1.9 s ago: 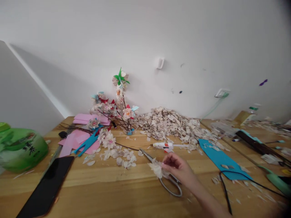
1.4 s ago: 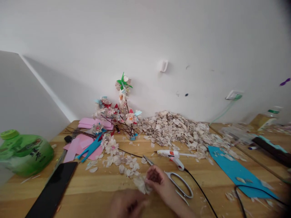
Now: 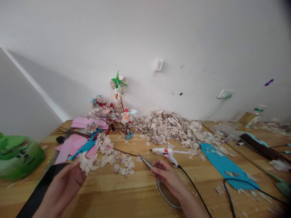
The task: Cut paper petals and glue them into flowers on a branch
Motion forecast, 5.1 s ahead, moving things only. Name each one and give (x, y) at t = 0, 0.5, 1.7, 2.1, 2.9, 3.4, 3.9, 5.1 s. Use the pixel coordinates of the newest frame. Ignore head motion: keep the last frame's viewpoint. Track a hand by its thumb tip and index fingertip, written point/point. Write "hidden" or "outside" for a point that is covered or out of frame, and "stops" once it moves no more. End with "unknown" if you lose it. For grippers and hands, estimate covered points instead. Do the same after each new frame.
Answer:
white paper flower with pink center: (88, 163) (64, 159) hidden (128, 193) stops
small white paper petal: hidden hidden hidden hidden (138, 160) (136, 158) (134, 167) (132, 166)
left hand: (83, 163)/(84, 156) (60, 157)/(64, 153) unknown
right hand: (152, 168)/(154, 167) (170, 187)/(167, 183) (170, 160)/(175, 174) (147, 167)/(147, 167) (137, 156)/(136, 156) (137, 158)/(136, 159) (131, 168)/(133, 166) (134, 161)/(137, 163)

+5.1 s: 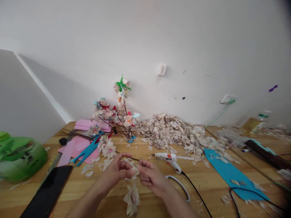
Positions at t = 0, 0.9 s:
left hand: (135, 171)/(131, 158) (130, 158)/(130, 154)

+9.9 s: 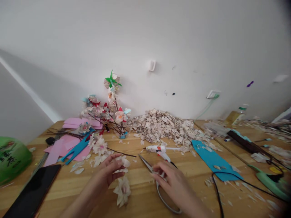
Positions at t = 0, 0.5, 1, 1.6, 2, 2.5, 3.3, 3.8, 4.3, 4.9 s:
white hot glue gun: (158, 150) (158, 150) (158, 150) (158, 150) (163, 152) (158, 166) stops
small white paper petal: (126, 162) (127, 164) (131, 173) (126, 166) (126, 163) stops
left hand: (123, 162)/(121, 155) (124, 162)/(122, 155) (131, 169)/(128, 158) (127, 163)/(123, 154) (126, 162)/(122, 150) stops
right hand: (154, 175)/(153, 173) (127, 171)/(131, 158) (129, 181)/(132, 163) (163, 159)/(162, 149) (155, 158)/(154, 156) (150, 173)/(151, 173) (149, 172)/(151, 173) (150, 171)/(151, 170) (150, 172)/(151, 173) (150, 173)/(154, 174)

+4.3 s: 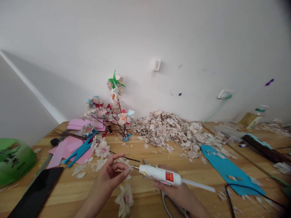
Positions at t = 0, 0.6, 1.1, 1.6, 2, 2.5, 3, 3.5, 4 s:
white paper flower with pink center: (125, 200) (125, 200) (125, 200) (125, 200) (124, 204) (127, 192) (137, 179) (144, 173) (151, 175)
white hot glue gun: (162, 175) (163, 176) (166, 156) stops
small white paper petal: (130, 169) (129, 169) (126, 164) (120, 162) (131, 189) (125, 173) (128, 166) (130, 166) (119, 157)
left hand: (129, 169)/(125, 156) (128, 168)/(123, 155) (124, 164)/(121, 151) (117, 162)/(115, 150) (132, 189)/(129, 175) (123, 174)/(124, 164) (126, 167)/(126, 157) (127, 167)/(125, 156) (117, 156)/(113, 146)
right hand: (154, 182)/(156, 182) (155, 183)/(159, 184) (162, 160)/(162, 157) (175, 175)/(177, 167) (164, 181)/(166, 177) (153, 181)/(150, 178) (143, 174)/(144, 168) (150, 174)/(146, 173) (148, 171)/(150, 173)

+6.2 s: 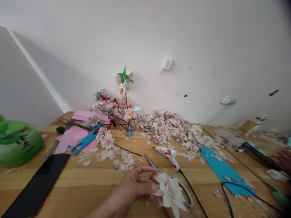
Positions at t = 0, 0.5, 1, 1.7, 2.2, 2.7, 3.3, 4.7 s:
white paper flower with pink center: (170, 193) (166, 178) (158, 173) (145, 163) (139, 158) (141, 162) (143, 163) (139, 158)
left hand: (159, 188)/(156, 172) (149, 177)/(150, 162) (151, 173)/(142, 155) (149, 168)/(145, 160) (143, 161)/(131, 153) (146, 167)/(133, 152) (148, 168)/(134, 151) (143, 161)/(133, 148)

